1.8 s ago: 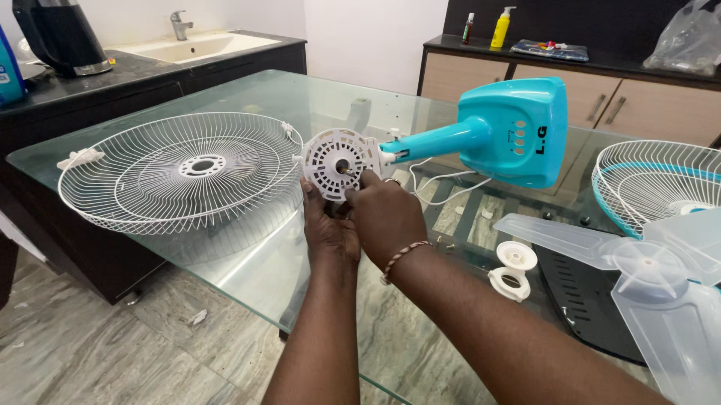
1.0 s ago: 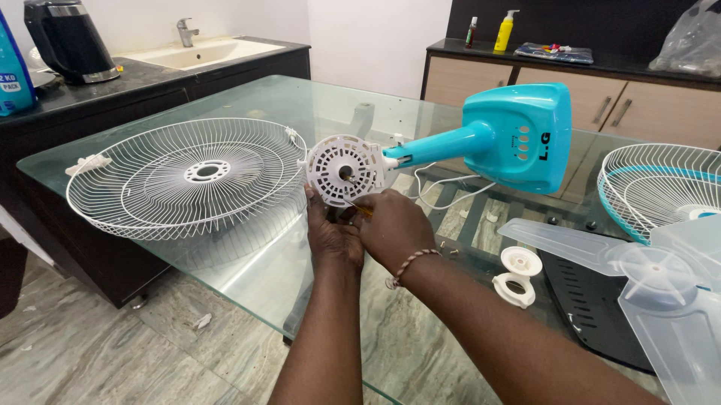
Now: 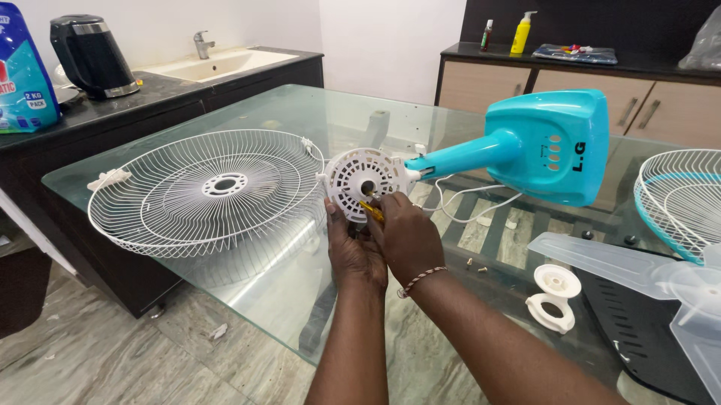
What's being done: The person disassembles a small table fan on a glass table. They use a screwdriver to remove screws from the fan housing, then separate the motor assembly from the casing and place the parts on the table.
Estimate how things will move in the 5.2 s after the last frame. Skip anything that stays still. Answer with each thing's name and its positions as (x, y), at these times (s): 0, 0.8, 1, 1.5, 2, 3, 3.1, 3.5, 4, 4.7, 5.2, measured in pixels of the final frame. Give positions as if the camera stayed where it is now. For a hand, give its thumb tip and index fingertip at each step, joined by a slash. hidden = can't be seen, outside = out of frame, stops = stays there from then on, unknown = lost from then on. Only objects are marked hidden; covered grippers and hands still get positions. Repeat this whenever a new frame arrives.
turquoise table fan body with white motor housing: (467, 156) (468, 155) (468, 156) (465, 154) (482, 159) (493, 157) (493, 155) (489, 153) (487, 151) (478, 151) (466, 152)
round white vented motor cover: (365, 185) (361, 187) (360, 188) (373, 193) (395, 215) (416, 204) (416, 203) (409, 191) (407, 189) (399, 189) (382, 192)
yellow-handled screwdriver: (372, 210) (460, 241) (456, 224) (427, 183) (458, 209) (473, 208) (473, 208) (472, 207) (469, 205) (451, 203) (440, 203)
left hand: (325, 204)/(342, 191) (323, 204)/(341, 196) (317, 208)/(340, 196) (332, 212)/(335, 200) (369, 226)/(356, 215) (398, 233)/(378, 221) (398, 234)/(380, 223) (383, 225)/(374, 211) (379, 222)/(371, 210) (382, 219)/(365, 215) (380, 217)/(353, 220)
right hand: (366, 216)/(382, 211) (456, 250)/(462, 244) (449, 228)/(457, 222) (402, 185)/(405, 173) (428, 208)/(427, 201) (446, 199)/(442, 188) (446, 199)/(442, 186) (444, 194)/(439, 178) (441, 191)/(437, 176) (421, 200)/(432, 171) (405, 206)/(415, 173)

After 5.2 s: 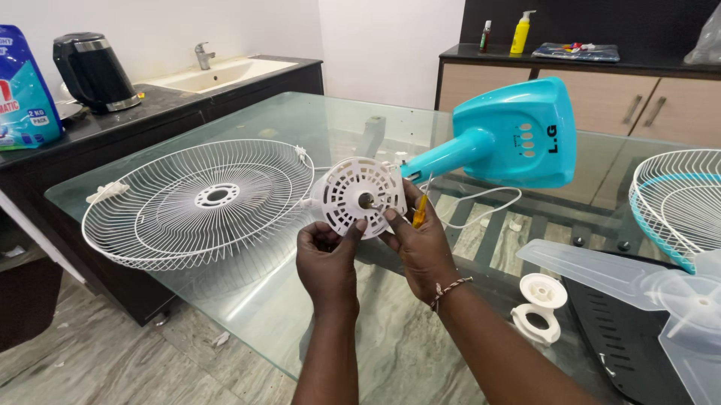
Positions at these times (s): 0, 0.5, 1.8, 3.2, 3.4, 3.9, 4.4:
round white vented motor cover: (363, 199) (358, 204) (372, 210) (371, 206) (372, 207) (383, 213) (381, 207)
yellow-handled screwdriver: (420, 209) (407, 215) (425, 212) (386, 225) (389, 227) (394, 235) (394, 231)
left hand: (360, 224)/(334, 227) (347, 224)/(327, 225) (317, 213)/(343, 210) (325, 210)/(339, 213) (327, 209)/(342, 212) (330, 210)/(333, 217) (329, 209)/(332, 217)
right hand: (385, 212)/(396, 179) (377, 220)/(388, 190) (400, 204)/(397, 191) (369, 224)/(385, 205) (371, 226)/(387, 208) (375, 231)/(398, 217) (375, 228)/(394, 208)

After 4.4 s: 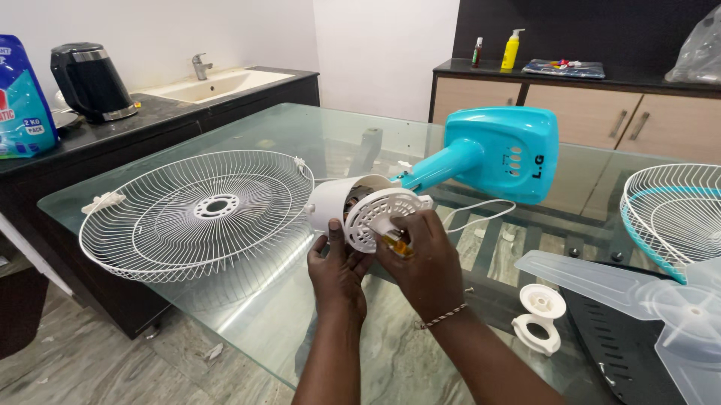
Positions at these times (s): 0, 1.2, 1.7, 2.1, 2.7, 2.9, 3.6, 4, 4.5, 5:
round white vented motor cover: (384, 220) (394, 235) (421, 237) (491, 237) (484, 247) (481, 248) (488, 250) stops
yellow-handled screwdriver: (397, 244) (414, 243) (444, 239) (505, 226) (489, 232) (485, 234) (465, 254) (467, 271) (486, 293) (486, 293)
left hand: (331, 222)/(332, 229) (329, 222)/(327, 232) (337, 218)/(329, 229) (351, 224)/(329, 233) (355, 224)/(335, 230) (360, 226)/(335, 229) (364, 227)/(337, 228) (364, 229)/(338, 231) (377, 234)/(348, 233) (364, 227)/(369, 254)
right hand: (377, 241)/(396, 222) (396, 234)/(411, 228) (420, 229)/(439, 226) (482, 231)/(498, 222) (482, 249)/(482, 229) (478, 249)/(481, 230) (461, 263)/(464, 248) (469, 277)/(468, 264) (398, 242)/(410, 225) (404, 232)/(405, 224)

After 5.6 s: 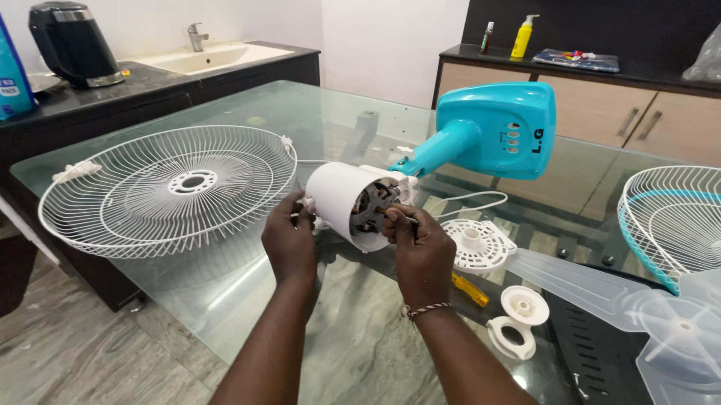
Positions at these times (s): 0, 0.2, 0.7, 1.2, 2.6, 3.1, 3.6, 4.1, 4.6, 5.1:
left hand: (309, 205)/(306, 194) (312, 210)/(312, 209) (310, 197)/(309, 213) (313, 201)/(311, 204) (314, 203)/(304, 204) (315, 204)/(298, 194) (304, 191)/(308, 213) (319, 210)/(310, 205) (317, 203)/(312, 206) (311, 200)/(317, 223)
right hand: (392, 211)/(389, 208) (389, 212)/(388, 209) (391, 209)/(388, 210) (392, 210)/(389, 209) (393, 212)/(390, 212) (395, 210)/(393, 211) (396, 212)/(397, 219) (401, 223)/(405, 231) (340, 191)/(351, 160) (336, 224)/(352, 174)

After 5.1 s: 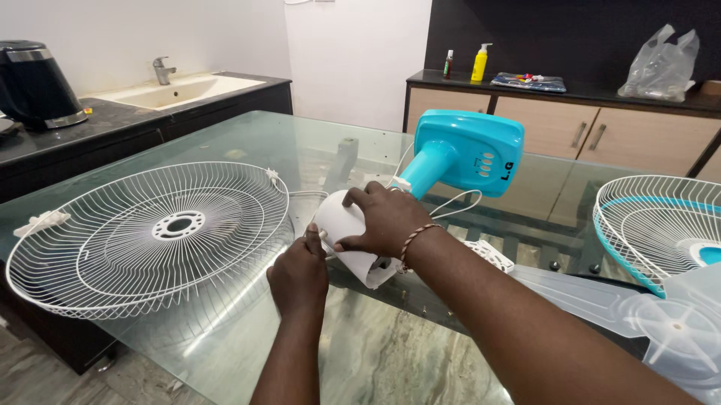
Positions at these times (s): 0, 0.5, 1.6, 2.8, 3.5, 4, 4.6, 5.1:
left hand: (313, 230)/(319, 253) (321, 241)/(318, 240) (310, 229)/(319, 253) (323, 250)/(322, 263) (318, 247)/(314, 263) (323, 238)/(321, 251) (309, 244)/(315, 243) (318, 242)/(322, 262)
right hand: (342, 253)/(352, 201) (339, 250)/(336, 194) (361, 227)/(384, 202) (374, 241)/(410, 206) stops

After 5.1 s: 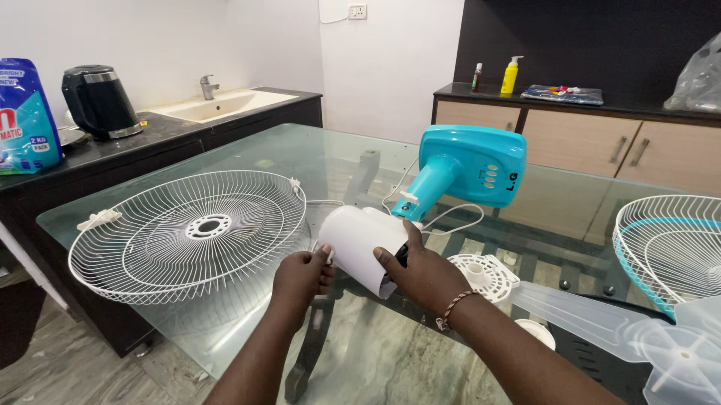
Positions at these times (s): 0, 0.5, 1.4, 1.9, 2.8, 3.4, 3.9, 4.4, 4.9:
left hand: (329, 246)/(333, 265) (327, 255)/(321, 258) (332, 255)/(319, 254) (334, 251)/(331, 268) (337, 252)/(322, 249) (335, 259)/(326, 250) (339, 253)/(328, 255) stops

